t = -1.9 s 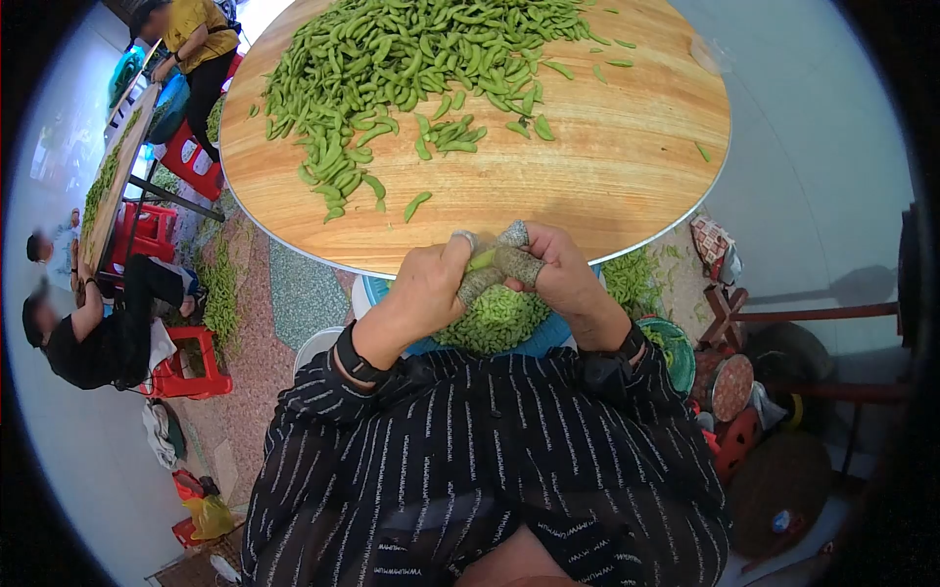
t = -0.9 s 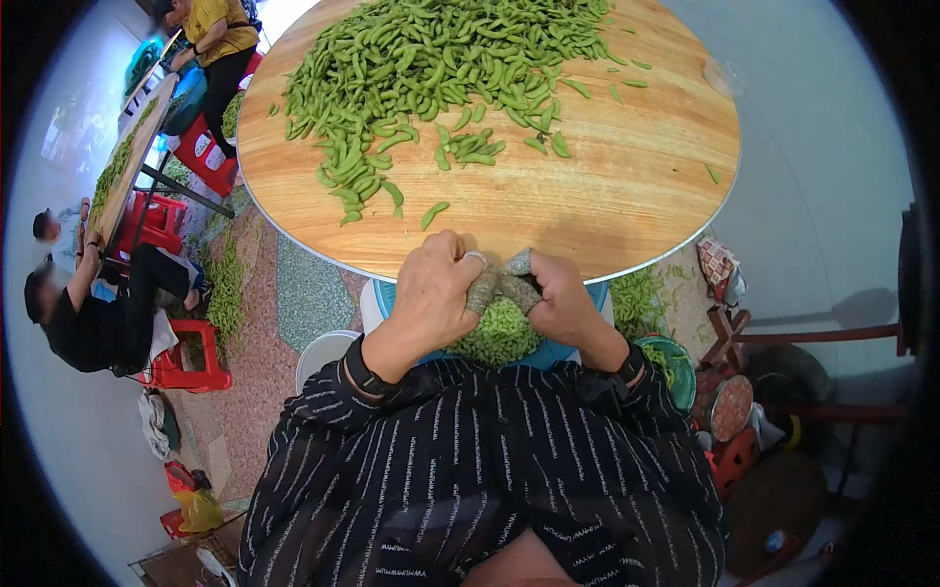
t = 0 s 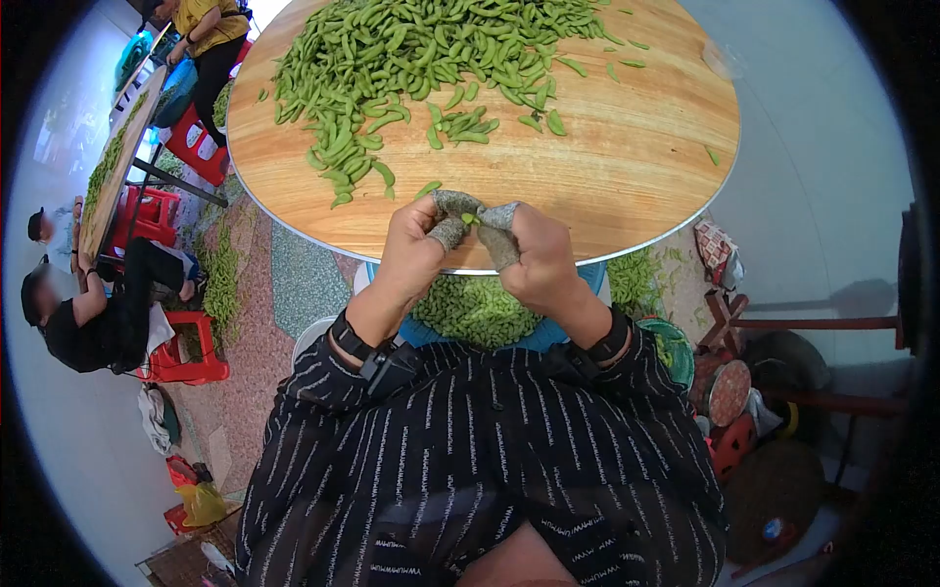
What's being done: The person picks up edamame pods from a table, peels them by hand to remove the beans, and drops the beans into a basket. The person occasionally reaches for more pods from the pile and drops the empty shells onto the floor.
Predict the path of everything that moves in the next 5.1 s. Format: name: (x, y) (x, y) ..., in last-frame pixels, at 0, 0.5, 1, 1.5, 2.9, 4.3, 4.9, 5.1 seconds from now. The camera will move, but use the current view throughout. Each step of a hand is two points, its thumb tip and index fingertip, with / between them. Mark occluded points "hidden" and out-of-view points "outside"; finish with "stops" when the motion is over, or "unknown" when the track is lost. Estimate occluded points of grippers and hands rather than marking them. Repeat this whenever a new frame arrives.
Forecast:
green edamame pod: (427, 188) (427, 188) (427, 188) (427, 188) (475, 210) hidden hidden hidden
left hand: (466, 223)/(473, 209) (465, 232)/(472, 219) (461, 231)/(470, 224) (464, 232)/(468, 219) (458, 198)/(452, 185) (480, 195)/(487, 186) (497, 240)/(501, 236) (499, 249)/(507, 233)
right hand: (497, 242)/(496, 226) (488, 243)/(485, 233) (491, 261)/(491, 249) (495, 246)/(494, 233) (502, 241)/(481, 213) (524, 222)/(524, 212) (531, 242)/(515, 236) (528, 239)/(517, 239)

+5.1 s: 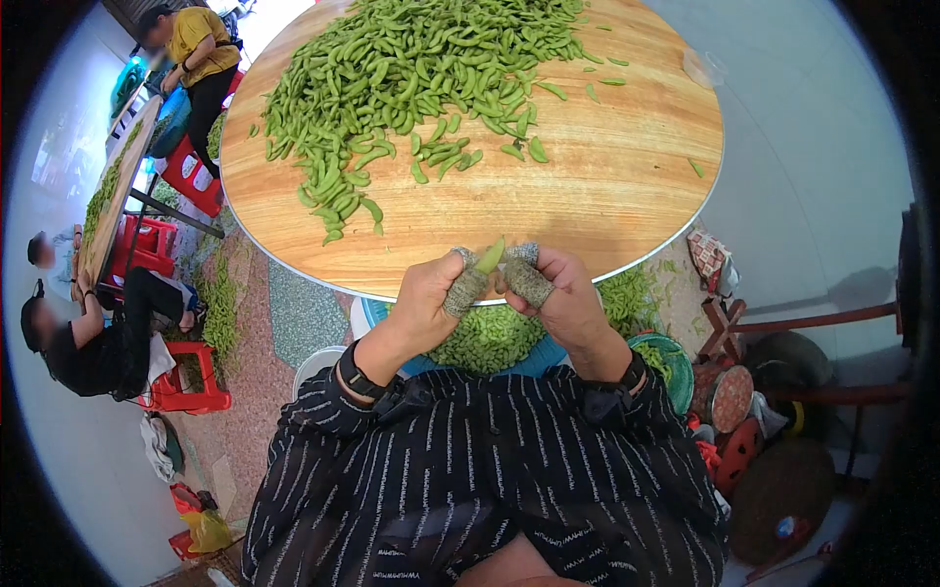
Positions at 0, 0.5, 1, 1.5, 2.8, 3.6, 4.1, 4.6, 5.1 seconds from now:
green edamame pod: (491, 257) (491, 261) (487, 257) (468, 268) hidden hidden hidden hidden hidden
green edamame pod: hidden hidden hidden hidden hidden (493, 248) (483, 256) (484, 257) (482, 266)
left hand: (483, 283)/(490, 267) (486, 290)/(486, 278) (491, 283)/(475, 265) (478, 267)/(476, 270) (417, 146)/(403, 146) (477, 254)/(475, 241) (478, 273)/(466, 252) (452, 240)/(476, 263) (475, 282)/(475, 266)
right hand: (509, 272)/(499, 273) (500, 271)/(492, 266) (495, 277)/(485, 267) (482, 277)/(478, 277) (644, 314)/(641, 301) (507, 277)/(496, 260) (504, 273)/(493, 258) (503, 270)/(496, 262) (501, 281)/(497, 272)

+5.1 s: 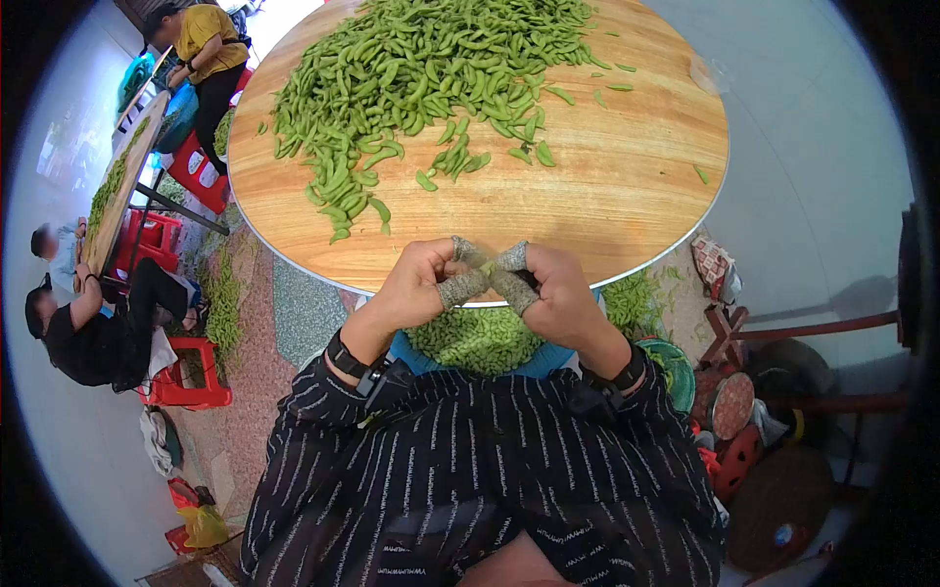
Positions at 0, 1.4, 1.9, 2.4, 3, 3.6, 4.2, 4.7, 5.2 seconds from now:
green edamame pod: (489, 267) (499, 262) (501, 256) (499, 258) (504, 259) (512, 263) (502, 262) (492, 266) (488, 260)
left hand: (482, 283)/(482, 267) (472, 282)/(473, 261) (485, 278)/(486, 274) (483, 275)/(486, 278) (475, 282)/(472, 259) (491, 273)/(491, 276) (487, 270)/(470, 258) (465, 253)/(473, 265) (470, 257)/(470, 253)
right hand: (507, 282)/(504, 274) (514, 266)/(510, 265) (508, 271)/(498, 266) (505, 272)/(494, 266) (511, 276)/(498, 259) (512, 280)/(499, 265) (504, 278)/(492, 267) (500, 274)/(488, 270) (493, 276)/(487, 261)

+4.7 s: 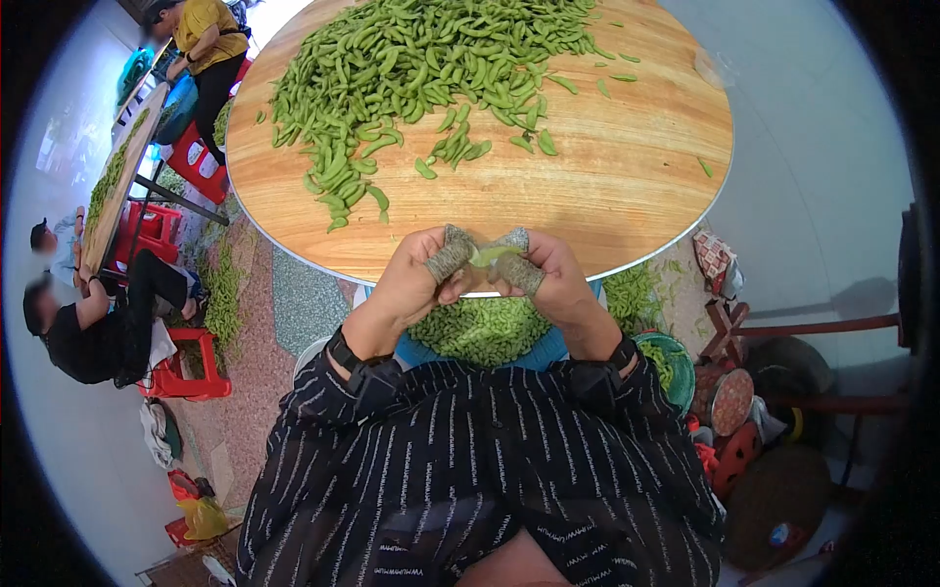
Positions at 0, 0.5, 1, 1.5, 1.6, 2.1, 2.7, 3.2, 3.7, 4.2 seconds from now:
green edamame pod: (492, 255) (487, 249) (487, 255) (481, 256) (493, 254) (483, 252) (469, 253) (486, 254) hidden hidden
pile of edamame pods: (420, 60) (420, 60) (420, 60) (420, 60) (420, 60) (420, 60) (420, 60) (420, 60) (420, 60) (440, 18)
left hand: (464, 242)/(472, 254) (469, 246)/(469, 242) (471, 256)/(472, 251) (475, 270)/(475, 249) (469, 265)/(469, 247) (465, 256)/(462, 239) (454, 266)/(460, 246) (445, 264)/(452, 248) (415, 164)/(416, 141) (496, 54)/(486, 24)
right hand: (500, 263)/(487, 259) (493, 266)/(486, 251) (494, 269)/(489, 260) (492, 275)/(490, 265) (495, 273)/(496, 263) (484, 270)/(479, 258) (480, 268)/(471, 259) (485, 268)/(489, 262) (697, 285)/(700, 266) (612, 217)/(613, 198)

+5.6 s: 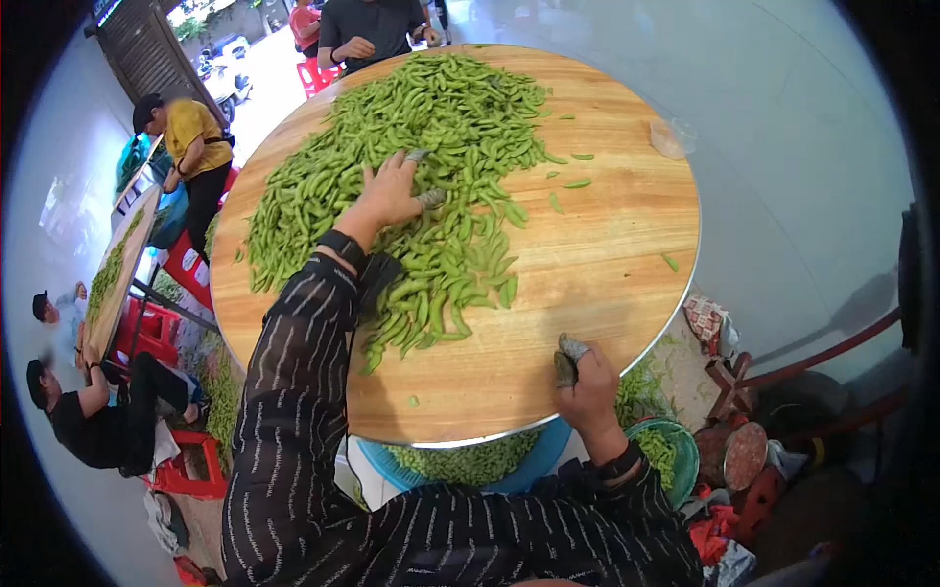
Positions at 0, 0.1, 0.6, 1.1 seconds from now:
pile of edamame pods: (404, 179) (406, 175) (403, 178) (385, 232)
left hand: (438, 195)/(418, 153) (444, 187)/(422, 145) (486, 248)/(477, 210) (385, 296)/(388, 278)

